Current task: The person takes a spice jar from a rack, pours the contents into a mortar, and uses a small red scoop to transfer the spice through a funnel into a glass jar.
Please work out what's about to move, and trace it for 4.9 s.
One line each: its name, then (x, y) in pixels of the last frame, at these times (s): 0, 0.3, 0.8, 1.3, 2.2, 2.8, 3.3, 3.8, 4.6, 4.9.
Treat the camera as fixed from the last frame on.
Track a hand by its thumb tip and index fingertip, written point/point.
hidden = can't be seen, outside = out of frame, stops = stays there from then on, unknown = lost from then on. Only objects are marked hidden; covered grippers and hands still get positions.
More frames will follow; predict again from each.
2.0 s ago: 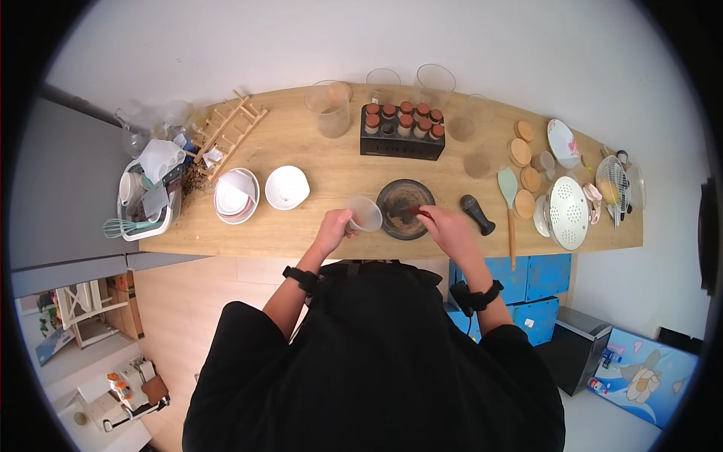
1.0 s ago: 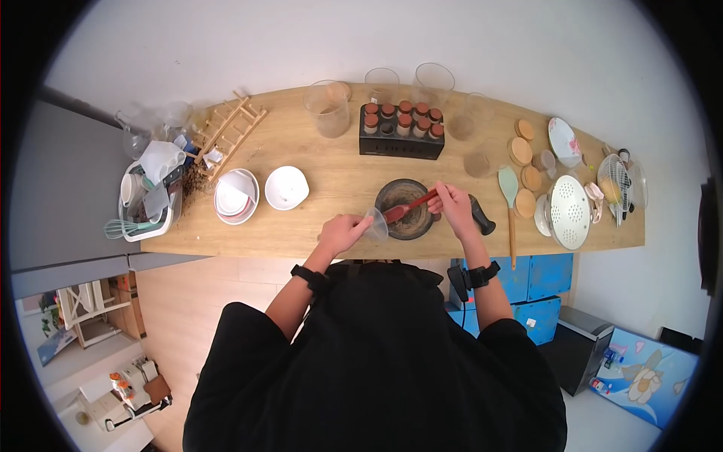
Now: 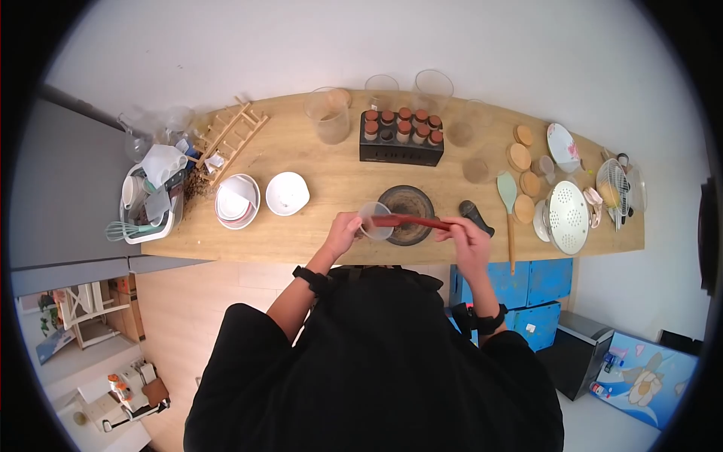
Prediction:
small red scoop: (416, 220) (437, 204) (423, 222) (417, 217) (416, 225) (419, 223) (418, 216) (414, 213) (416, 218) (415, 212)
clear plastic funnel: (374, 221) (346, 201) (376, 215) (359, 221) (358, 225) (359, 224) (354, 221) (349, 221) stops
small glass spice tube: (359, 232) (353, 230) (357, 224) (346, 236) (345, 239) (345, 238) (342, 236) stops
left hand: (360, 216)/(366, 228) (318, 197)/(364, 214) (356, 221)/(372, 211) (338, 218)/(356, 227) (339, 219)/(356, 232) (338, 218)/(356, 231) (332, 215)/(352, 229) stops
right hand: (453, 224)/(443, 219) (483, 225)/(474, 213) (448, 250)/(448, 236) (427, 227)/(431, 216) (425, 236)/(426, 226) (439, 227)/(435, 219) (443, 206)/(437, 203) (441, 205)/(437, 204) (446, 210)/(439, 208) (440, 201)/(435, 199)

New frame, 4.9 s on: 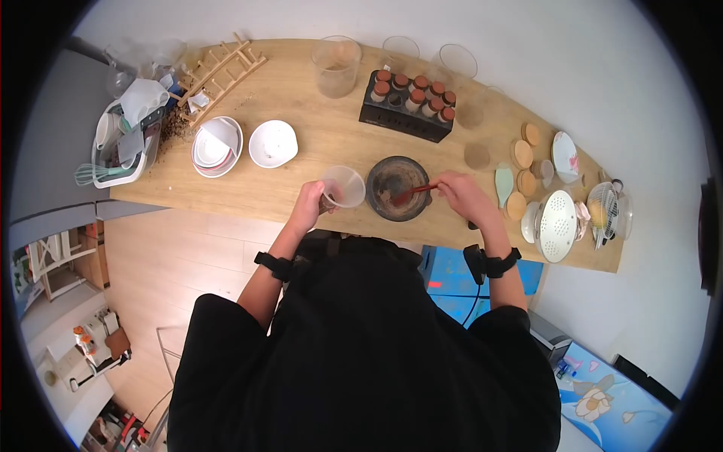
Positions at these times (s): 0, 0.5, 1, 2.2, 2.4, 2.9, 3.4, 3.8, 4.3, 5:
small red scoop: (416, 190) (416, 194) (421, 189) (410, 194) (403, 194) (406, 202) (421, 198) (414, 195) (399, 187) (408, 186)
clear plastic funnel: (341, 188) (336, 185) (340, 185) (337, 184) (338, 184) (339, 188) (350, 189) (352, 190) (351, 196) (361, 198)
left hand: (319, 178)/(339, 197) (313, 179)/(333, 193) (320, 176)/(337, 195) (317, 171)/(332, 192) (317, 172)/(332, 193) (321, 172)/(335, 195) (332, 174)/(342, 196) (335, 176)/(343, 200) (342, 185)/(338, 204) (359, 188)/(344, 204)
right hand: (446, 184)/(440, 181) (433, 197)/(434, 195) (431, 197)/(434, 191) (420, 201)/(425, 195) (413, 206)/(418, 199) (418, 216)/(420, 206) (430, 213)/(434, 205) (417, 202)/(424, 195) (398, 180)/(406, 184) (442, 169)/(434, 176)

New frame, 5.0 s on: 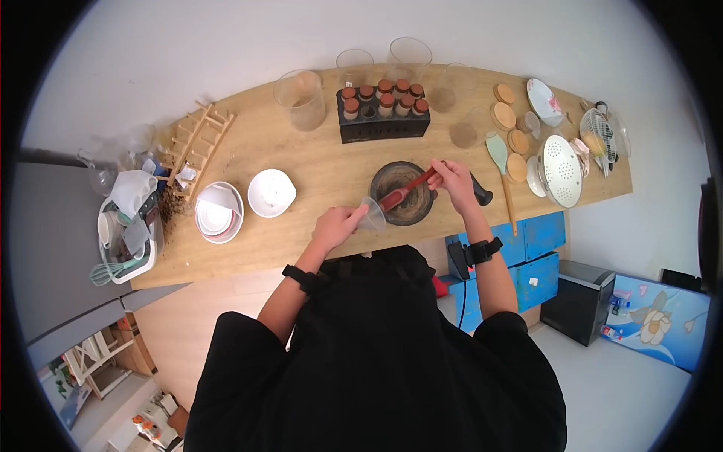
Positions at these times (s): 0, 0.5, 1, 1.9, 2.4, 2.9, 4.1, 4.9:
small red scoop: (409, 188) (411, 189) (412, 189) (414, 211) (412, 210) (412, 211) (410, 191) (422, 192)
clear plastic funnel: (371, 215) (370, 214) (365, 214) (365, 208) (346, 208) (346, 210) (369, 215) (375, 202)
small glass spice tube: hidden hidden hidden (349, 220) (332, 225) (333, 226) hidden (360, 215)
left hand: (365, 207)/(357, 226) (363, 204)/(356, 225) (357, 205)/(354, 224) (346, 207)/(361, 209) (324, 205)/(345, 216) (324, 205)/(345, 219) (364, 209)/(356, 223) (359, 199)/(367, 209)
right hand: (435, 160)/(430, 170) (441, 165)/(435, 174) (446, 172)/(439, 179) (443, 219)/(437, 211) (420, 218)/(423, 208) (418, 218)/(420, 207) (438, 165)/(431, 174) (454, 188)/(445, 185)

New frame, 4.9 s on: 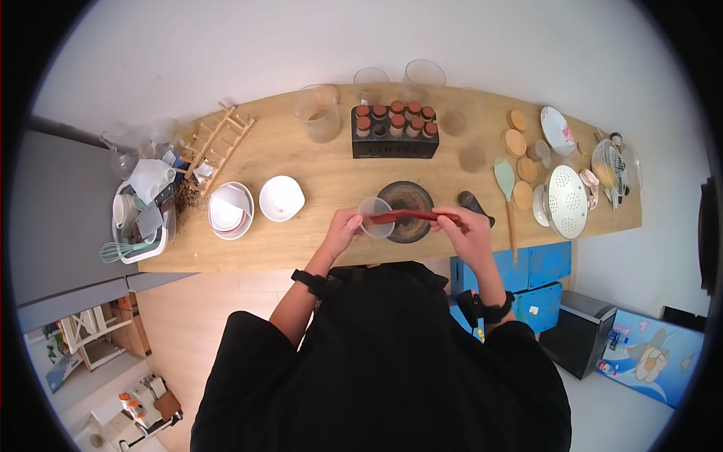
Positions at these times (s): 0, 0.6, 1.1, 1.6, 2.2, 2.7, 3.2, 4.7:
small red scoop: (416, 214) (421, 222) (406, 209) (404, 212) (411, 207) (413, 208) (429, 210) (448, 197)
clear plastic funnel: (375, 218) (361, 223) (361, 222) (362, 229) (363, 237) (367, 233) (372, 220) (418, 194)
small glass spice tube: (359, 229) (346, 236) (348, 237) hidden hidden hidden (357, 231) (382, 223)
left hand: (359, 214)/(368, 224) (338, 219)/(358, 226) (341, 220)/(358, 230) (349, 224)/(359, 234) (353, 232)/(355, 241) (357, 227)/(358, 238) (352, 218)/(371, 220) (373, 183)/(399, 204)
right hand: (446, 212)/(438, 210) (426, 231)/(426, 221) (409, 200)/(416, 205) (409, 205)/(413, 206) (435, 180)/(430, 190) (440, 185)/(433, 195) (456, 225)/(453, 212) (467, 202)/(465, 200)

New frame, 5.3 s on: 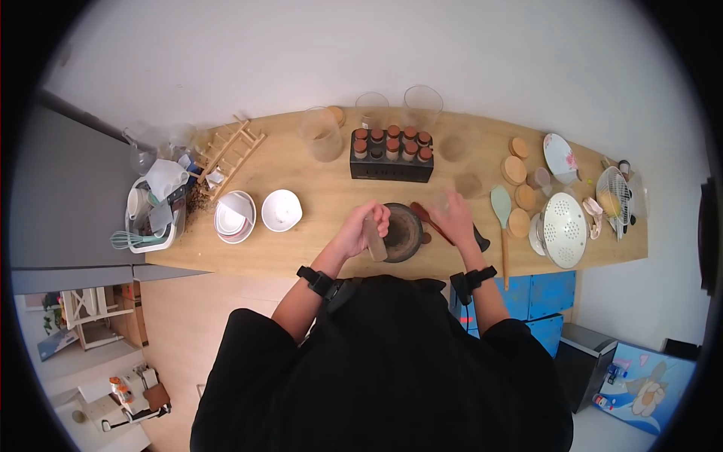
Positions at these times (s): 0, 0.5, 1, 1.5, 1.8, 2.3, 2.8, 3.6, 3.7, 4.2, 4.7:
small glass spice tube: (374, 237) (367, 205) (376, 193) (394, 219) (373, 249) (389, 238) (397, 235) (377, 159) (376, 147) (369, 142) (379, 149)
round brown tube cap: (426, 237) (426, 237) (435, 227) (416, 209) (411, 236) (412, 240) (420, 234) (380, 151) (375, 134) (371, 131) (379, 143)
left hand: (369, 195)/(375, 218) (355, 192)/(361, 176) (371, 186)/(369, 164) (399, 221)/(403, 209) (388, 230)/(404, 234) (399, 249)/(403, 230) (408, 245)/(412, 225) (386, 166)/(385, 144) (380, 148)/(377, 128) (381, 141)/(378, 126) (384, 149)/(385, 134)
right hand: (432, 209)/(444, 189) (432, 230)/(439, 213) (432, 233)/(435, 223) (418, 219)/(415, 201) (416, 246)/(408, 228) (414, 238)/(415, 230) (426, 236)/(424, 224) (439, 250)/(438, 247) (439, 260)/(440, 256) (445, 275)/(448, 270) (448, 267)/(452, 264)

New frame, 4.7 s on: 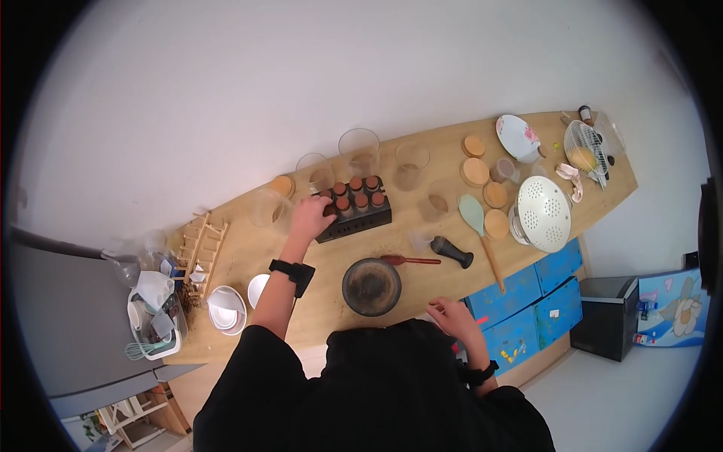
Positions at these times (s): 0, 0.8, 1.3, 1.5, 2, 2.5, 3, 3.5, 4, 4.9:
small red scoop: (411, 260) (411, 260) (411, 260) (411, 260) (408, 263) (426, 266) (377, 313) (376, 307) (377, 303) (392, 287)
large clear glass spice jar: (360, 153) (350, 137) (361, 279) (357, 296) (334, 308) (348, 307) (353, 315) (349, 315) (349, 311) (328, 313)
left hand: (333, 215)/(329, 199) (355, 168)/(341, 160) (356, 318)/(347, 271) (359, 333)/(340, 267) (340, 337)/(314, 289) (347, 336)/(328, 287) (357, 340)/(350, 291) (360, 338)/(358, 291) (355, 334)/(353, 289) (332, 337)/(324, 291)
right hand: (430, 310)/(434, 303) (451, 270)/(452, 260) (400, 285)/(387, 258) (393, 292)/(381, 276) (427, 275)/(431, 271) (456, 276)/(451, 267) (379, 320)/(371, 310) (382, 308)/(376, 305) (391, 294)/(382, 298) (410, 295)/(406, 289)

